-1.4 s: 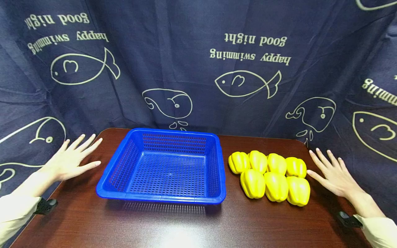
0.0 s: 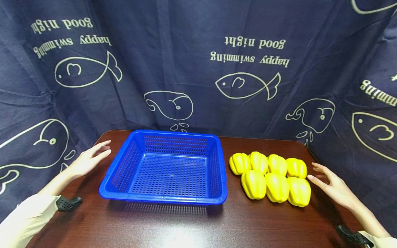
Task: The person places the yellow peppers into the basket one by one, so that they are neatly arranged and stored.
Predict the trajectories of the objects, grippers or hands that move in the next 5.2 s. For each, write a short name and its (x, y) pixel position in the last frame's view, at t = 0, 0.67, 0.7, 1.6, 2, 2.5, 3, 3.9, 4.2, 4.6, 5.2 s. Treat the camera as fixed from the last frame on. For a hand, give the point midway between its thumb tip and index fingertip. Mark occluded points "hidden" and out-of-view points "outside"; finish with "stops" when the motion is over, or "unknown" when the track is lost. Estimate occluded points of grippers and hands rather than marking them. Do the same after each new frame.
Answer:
yellow bell pepper: (299, 192) (299, 192) (299, 192) (299, 192) (299, 192) (299, 192) (302, 191) (302, 181) (296, 175) (286, 171) (268, 165)
left hand: (109, 147) (118, 146) (118, 146) (122, 145) stops
right hand: (313, 172) (308, 181) (308, 182) (308, 186) (307, 187) (306, 187) (308, 186) (309, 176) (304, 170) (293, 164) (274, 157)

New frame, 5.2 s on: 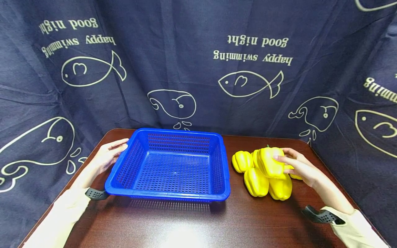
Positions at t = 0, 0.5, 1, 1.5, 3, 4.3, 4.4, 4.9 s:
yellow bell pepper: (271, 163) (255, 158) (240, 156) (221, 151) (177, 142) (155, 149) (154, 150) (153, 152)
right hand: (277, 155) (261, 150) (247, 148) (227, 143) (181, 135) (157, 143) (156, 145) (153, 148)

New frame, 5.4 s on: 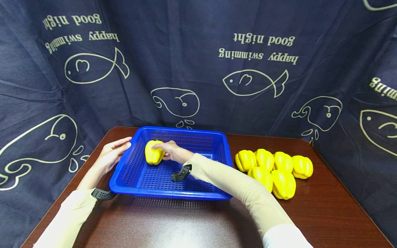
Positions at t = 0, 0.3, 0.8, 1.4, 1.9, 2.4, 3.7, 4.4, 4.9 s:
right hand: (155, 148) (155, 148) (154, 149) (158, 145) (165, 140) (175, 132) (212, 128) (232, 138) (250, 146)

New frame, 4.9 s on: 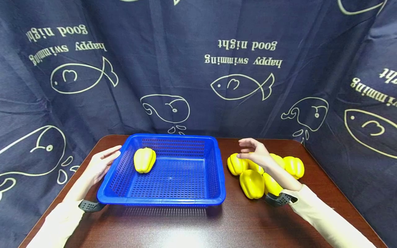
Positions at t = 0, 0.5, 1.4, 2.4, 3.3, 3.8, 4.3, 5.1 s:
right hand: (239, 149) (253, 151) (284, 150) (303, 159) (299, 164) (298, 165) (298, 166) (301, 169)

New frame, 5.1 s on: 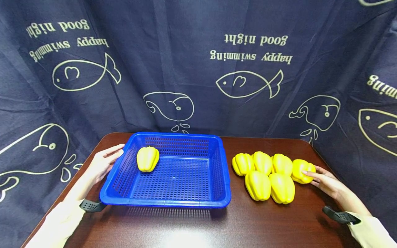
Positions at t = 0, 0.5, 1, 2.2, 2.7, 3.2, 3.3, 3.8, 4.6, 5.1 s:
yellow bell pepper: (303, 172) (303, 172) (304, 172) hidden (309, 163) (298, 154) (295, 152) (275, 146) (237, 137) (215, 139)

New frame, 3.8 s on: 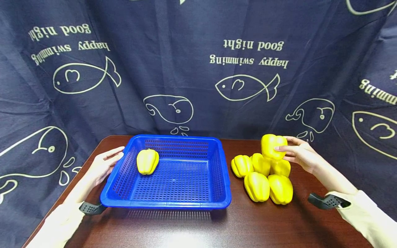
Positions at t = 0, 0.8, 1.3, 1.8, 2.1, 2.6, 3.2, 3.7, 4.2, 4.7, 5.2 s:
yellow bell pepper: (274, 147) (237, 138) (215, 140) (196, 140) (186, 143) (177, 147) (171, 153) (169, 160) stops
right hand: (280, 144) (243, 134) (220, 135) (201, 135) (190, 138) (181, 143) (173, 150) (170, 157) stops

